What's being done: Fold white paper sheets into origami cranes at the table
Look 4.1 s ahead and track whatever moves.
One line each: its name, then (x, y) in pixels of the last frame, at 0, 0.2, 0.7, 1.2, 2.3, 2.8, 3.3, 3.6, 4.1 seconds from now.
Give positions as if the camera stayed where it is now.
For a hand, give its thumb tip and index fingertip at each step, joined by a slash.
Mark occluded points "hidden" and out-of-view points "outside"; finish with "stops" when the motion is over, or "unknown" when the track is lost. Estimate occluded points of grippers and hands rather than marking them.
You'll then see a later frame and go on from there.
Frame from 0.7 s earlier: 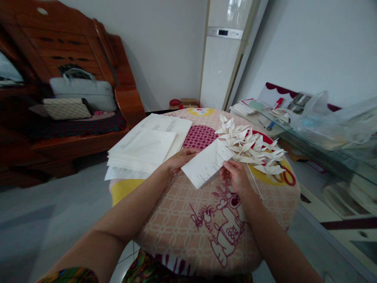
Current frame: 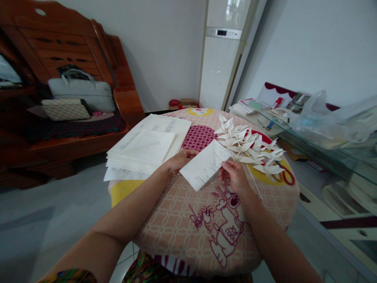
white square paper sheet with printed text: (206, 165) (205, 165) (205, 165) (215, 158) (212, 159) (211, 159) (209, 163) (207, 175) (214, 184)
left hand: (204, 161)/(205, 160) (204, 161)/(205, 160) (204, 163)/(205, 161) (204, 162)/(210, 155) (195, 154)/(196, 149) (196, 155)/(197, 149) (194, 154)/(196, 141) (190, 156)/(195, 134) (194, 190)/(210, 186)
right hand: (221, 163)/(221, 170) (221, 163)/(222, 170) (222, 163)/(222, 170) (214, 165)/(214, 159) (230, 159)/(227, 158) (231, 159)/(227, 157) (226, 161)/(224, 160) (220, 169)/(218, 167) unknown

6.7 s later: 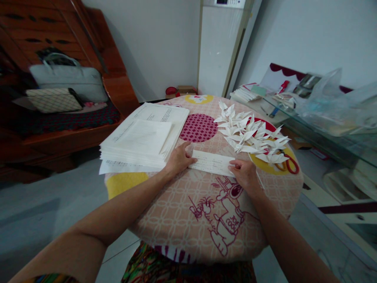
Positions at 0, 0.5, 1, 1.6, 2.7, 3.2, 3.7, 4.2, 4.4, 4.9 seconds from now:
left hand: (195, 160)/(192, 145) (195, 159)/(190, 143) (194, 159)/(197, 144) (206, 175)/(214, 169) (205, 179)/(212, 175) (205, 179)/(212, 175) (194, 175)/(200, 175) unknown
right hand: (230, 166)/(228, 163) (230, 166)/(228, 163) (230, 166)/(228, 162) (232, 166)/(231, 162) (229, 176)/(226, 176) (222, 172)/(221, 173) (222, 174)/(222, 173) (221, 172)/(222, 172) (224, 164)/(224, 165) (228, 164)/(225, 151)

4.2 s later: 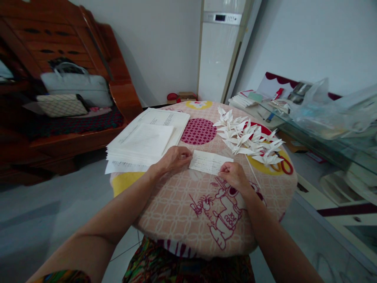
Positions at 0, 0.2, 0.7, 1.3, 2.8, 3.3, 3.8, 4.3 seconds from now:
white square paper sheet with printed text: (210, 163) (210, 163) (212, 164) (204, 157) (203, 161) (204, 157) stops
right hand: (220, 173)/(221, 173) (223, 165)/(222, 166) (226, 164)/(224, 152) (224, 168)/(218, 164) (228, 163)/(224, 157) (223, 163)/(224, 155) (224, 163)/(222, 160) (224, 163)/(223, 159)

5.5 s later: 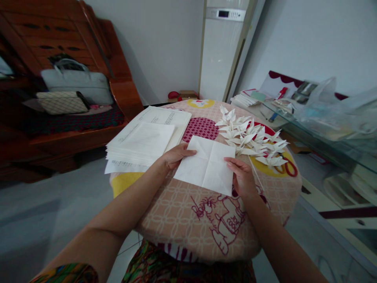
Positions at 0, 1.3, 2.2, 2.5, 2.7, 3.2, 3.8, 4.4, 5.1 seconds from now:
white square paper sheet with printed text: (208, 164) (204, 159) (216, 166) (212, 164) (211, 165) (209, 169) (210, 170) (211, 168) (213, 172)
left hand: (198, 154)/(201, 150) (193, 143)/(196, 142) (199, 154)/(200, 147) (199, 156)/(200, 150) (197, 160)/(200, 153) (197, 161)/(199, 159) (206, 159)/(207, 159) (209, 159)/(212, 159) (217, 167)/(217, 166)
right hand: (227, 164)/(227, 160) (233, 164)/(228, 160) (238, 159)/(231, 156) (238, 159)/(231, 155) (227, 165)/(226, 158) (225, 166)/(223, 161) (223, 166)/(221, 163) (224, 166)/(221, 165) (223, 168)/(218, 168)

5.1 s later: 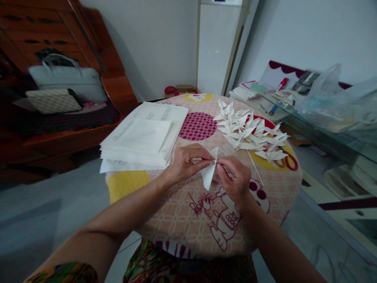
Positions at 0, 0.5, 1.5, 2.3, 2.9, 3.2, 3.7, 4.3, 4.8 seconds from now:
left hand: (214, 164)/(214, 162) (214, 162)/(212, 163) (213, 159)/(211, 162) (214, 166)/(213, 165) (215, 164)/(216, 161) (215, 163)/(217, 162) (211, 153)/(205, 155) (215, 159)/(210, 151) (217, 159)/(211, 151)
right hand: (220, 165)/(215, 165) (219, 167)/(212, 165) (219, 166)/(215, 164) (220, 168)/(215, 165) (221, 167)/(216, 166) (222, 165)/(218, 165) (220, 165)/(222, 164) (223, 163)/(222, 167) (224, 163)/(223, 167)

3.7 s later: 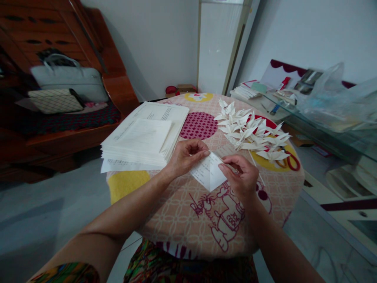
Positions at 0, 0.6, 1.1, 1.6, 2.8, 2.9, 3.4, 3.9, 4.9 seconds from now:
left hand: (212, 153)/(206, 155) (216, 159)/(211, 151) (218, 159)/(212, 151) (218, 159)/(211, 163) (212, 157)/(205, 162) (210, 159)/(204, 164) (208, 160)/(204, 163) (202, 168)/(206, 163) (205, 173)/(216, 171)
right hand: (221, 166)/(223, 164) (225, 163)/(223, 167) (226, 163)/(224, 167) (222, 165)/(221, 169) (218, 164)/(218, 170) (219, 163)/(219, 171) (219, 164)/(222, 168) (221, 167)/(220, 168) (227, 168)/(229, 174)

